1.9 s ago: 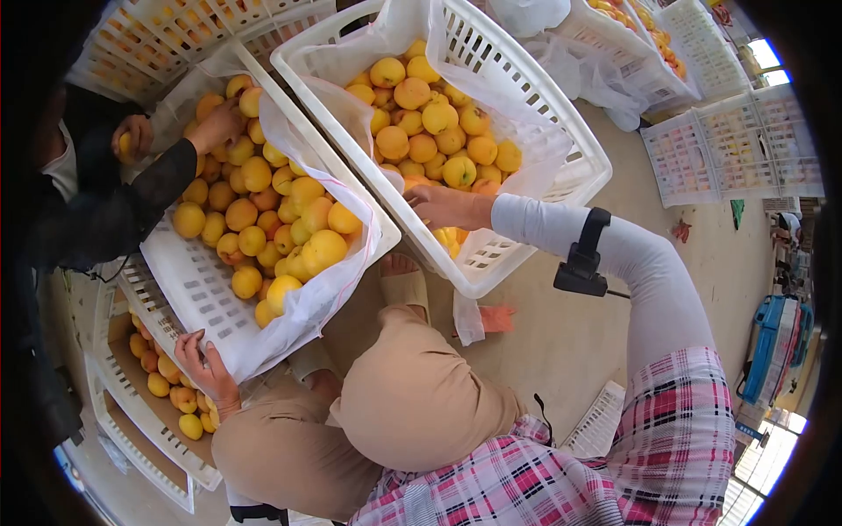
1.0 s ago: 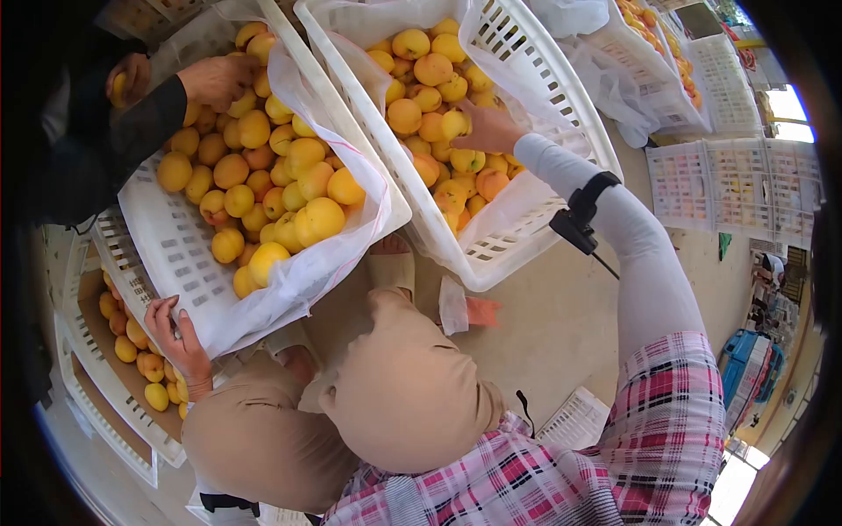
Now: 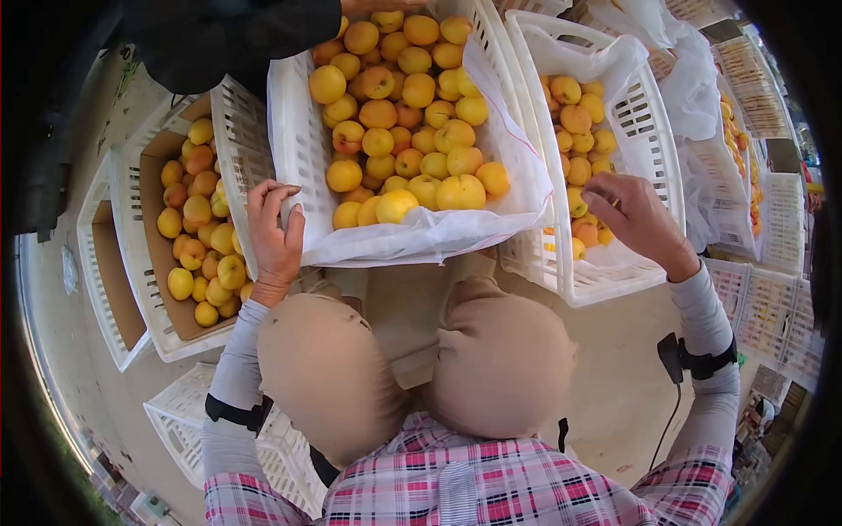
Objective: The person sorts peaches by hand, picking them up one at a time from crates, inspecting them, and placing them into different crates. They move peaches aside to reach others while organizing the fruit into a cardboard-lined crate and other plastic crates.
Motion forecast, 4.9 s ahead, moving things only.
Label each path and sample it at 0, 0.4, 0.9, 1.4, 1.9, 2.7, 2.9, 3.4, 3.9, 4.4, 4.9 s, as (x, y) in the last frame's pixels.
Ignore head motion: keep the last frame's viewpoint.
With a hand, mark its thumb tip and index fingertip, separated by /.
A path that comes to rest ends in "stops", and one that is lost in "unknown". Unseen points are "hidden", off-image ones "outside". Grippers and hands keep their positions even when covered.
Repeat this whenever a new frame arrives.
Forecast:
large yellow peach: (460, 195) (454, 194) (445, 177) (427, 145) (461, 129) (179, 267) (204, 294) (218, 306) (218, 306) (226, 297) (228, 297)
left hand: (295, 210)/(292, 192) (294, 210)/(291, 192) (293, 210)/(290, 191) (294, 209)/(291, 192) (294, 210)/(290, 192) (176, 266)/(177, 248) (209, 305)/(200, 270) (224, 281)/(217, 264) (210, 272)/(200, 262) (231, 306)/(224, 284) (230, 316)/(218, 289)
right hand: (593, 204)/(597, 201) (452, 208)/(464, 176) (454, 196)/(445, 157) (427, 153)/(433, 120) (480, 91)/(427, 129) (289, 180)/(293, 155) (336, 170)/(336, 158) (381, 176)/(374, 165) (393, 183)/(386, 171) (413, 170)/(415, 164) (385, 223)/(402, 193)

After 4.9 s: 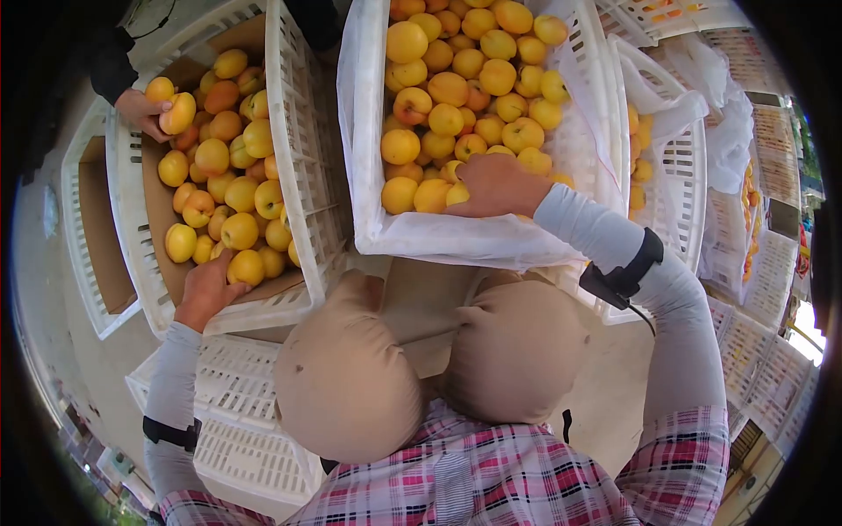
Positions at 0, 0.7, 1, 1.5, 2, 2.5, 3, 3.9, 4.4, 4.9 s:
large yellow peach: (460, 197) (392, 147) (216, 186) (270, 268) (263, 244) (267, 237) (274, 257) stops
orange-red peach: (432, 197) (432, 197) (432, 197) (432, 197) (432, 197) (432, 197) (432, 197) (428, 185) (310, 177) (205, 285)
left hand: (244, 289)/(231, 256) (281, 183)/(293, 133) (193, 185)/(226, 153) (253, 255)/(249, 240) (262, 256)/(245, 248) (269, 254)/(259, 216) (284, 274)/(265, 241) (273, 263)/(260, 241) (320, 225)/(278, 145) (204, 289)/(185, 252)
right hand: (456, 214)/(472, 185) (413, 185)/(394, 101) (381, 168)/(355, 89) (450, 170)/(434, 148) (487, 181)/(474, 165) (492, 187)/(481, 170) (500, 181)/(496, 169) (429, 198)/(425, 178) (323, 122)/(307, 189) (408, 142)/(400, 146)

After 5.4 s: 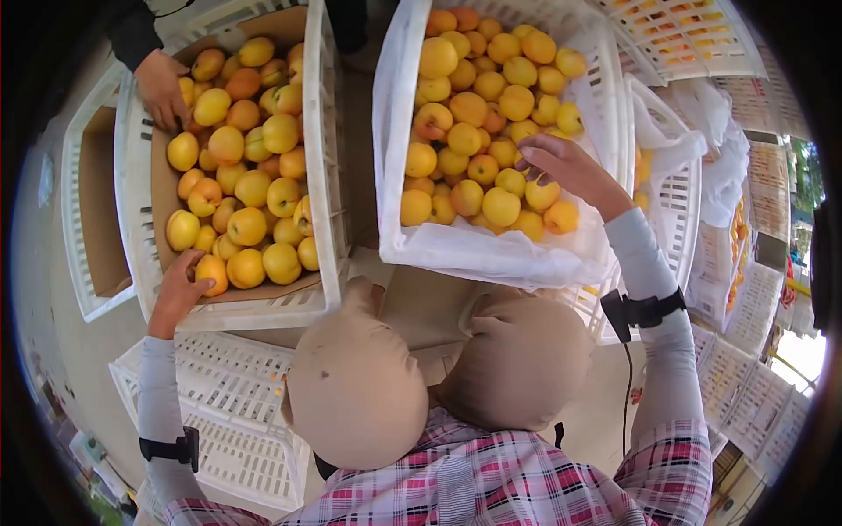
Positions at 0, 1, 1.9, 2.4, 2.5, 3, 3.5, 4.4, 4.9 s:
yellow peach with red blush: hidden (440, 141) (216, 205) stops
yellow peach: (464, 138) (464, 138) (464, 138) (464, 138) (464, 138) (470, 119) (303, 206) (190, 239) (195, 239)
left hand: (210, 286)/(203, 255) (325, 209)/(305, 142) (216, 226)/(201, 192) (228, 218)/(215, 183) (227, 215)/(218, 178) (227, 212)/(215, 176) (335, 238)/(308, 153) (204, 241)/(182, 236) (208, 252)/(189, 221)
right hand: (527, 151)/(520, 150) (468, 88)/(407, 157) (489, 121)/(459, 144) (493, 127)/(492, 125) (472, 140)/(479, 119) (487, 108)/(458, 119) (314, 170)/(308, 204) (475, 159)/(463, 160) (478, 166)/(467, 165)

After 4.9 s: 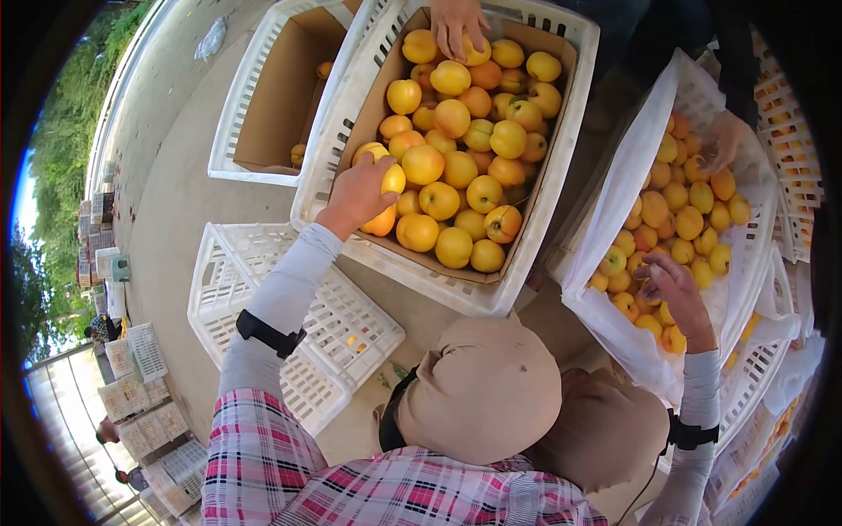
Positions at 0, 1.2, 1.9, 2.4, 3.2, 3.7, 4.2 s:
yellow peach: (389, 179) (417, 113) stops
yellow-orange peach: hidden (660, 208) (657, 204) (668, 190) (403, 195) stops
left hand: (394, 196)/(391, 160) (420, 125)/(401, 99) (419, 125)/(403, 101) (460, 125)/(451, 96) (404, 205)/(388, 163) (409, 207)/(393, 178) (408, 213)/(398, 158)
right hand: (656, 267)/(644, 260) (682, 276)/(674, 269) (647, 223)/(661, 193) (691, 177)/(647, 185) (629, 244)/(610, 234) (662, 274)/(652, 259) (656, 277)/(647, 263)

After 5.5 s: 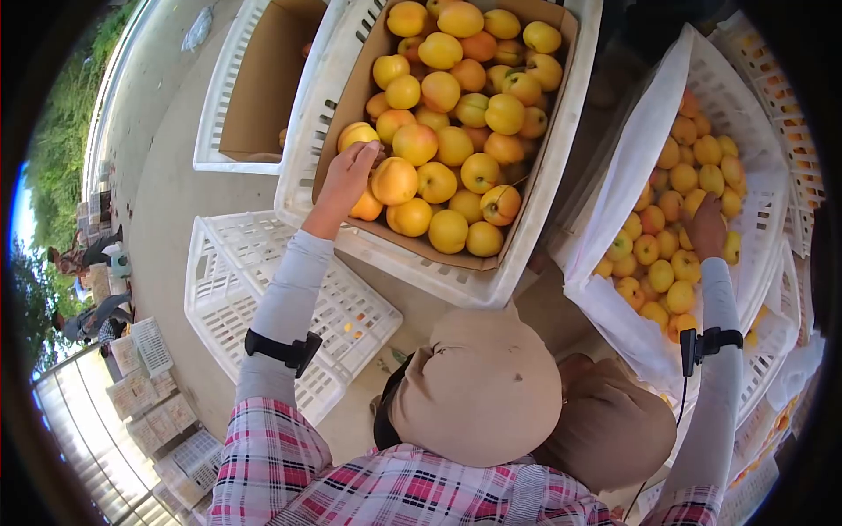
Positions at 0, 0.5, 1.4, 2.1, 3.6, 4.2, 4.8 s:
golden peach with blush: (696, 205) (697, 206) (348, 144) (339, 170) (339, 168) (348, 168) (341, 171)
left hand: (377, 145)/(382, 147) (395, 127)/(403, 114) (341, 143)/(356, 124) (335, 185)/(335, 147) (328, 162)/(325, 143) (341, 191)/(346, 145) (338, 184)/(335, 144)
right hand: (686, 211)/(706, 196) (723, 219)/(691, 187) (665, 212)/(643, 196) (674, 250)/(660, 237) (668, 265)/(661, 249) (663, 272)/(658, 257) (682, 261)/(681, 252)

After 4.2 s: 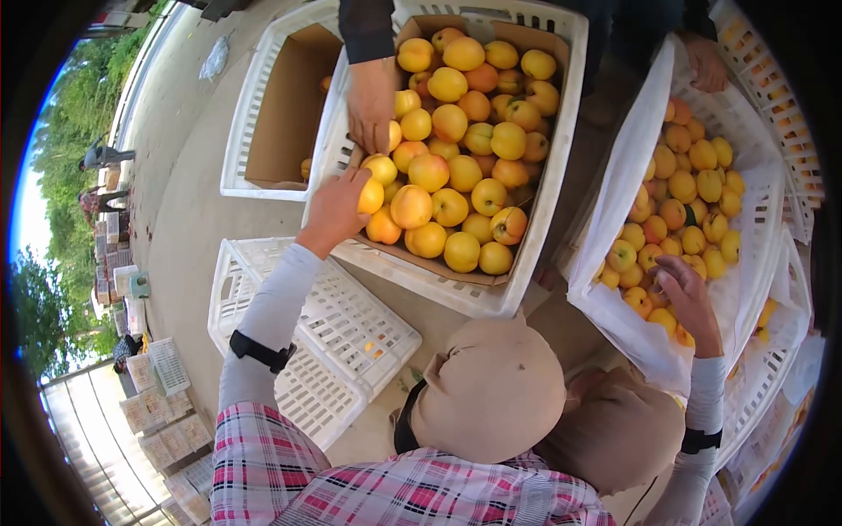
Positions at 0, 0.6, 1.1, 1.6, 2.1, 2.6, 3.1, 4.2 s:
creased yellow peach: hidden (651, 165) (647, 160) (660, 169) (683, 184) (721, 214) (771, 376) hidden
yellow peach: hidden hidden hidden hidden hidden hidden (704, 314) (687, 299)
left hand: (363, 217)/(367, 175) (360, 210)/(356, 174) (363, 220)/(368, 178) (357, 219)/(369, 178) (360, 219)/(369, 182) (366, 212)/(370, 175) (437, 249)/(440, 226) (423, 232)/(427, 220)
right hand: (662, 274)/(658, 261) (681, 263)/(681, 256) (635, 174)/(654, 155) (649, 186)/(667, 155) (674, 210)/(688, 165) (693, 252)/(732, 196) (762, 381)/(769, 368) (682, 312)/(697, 289)

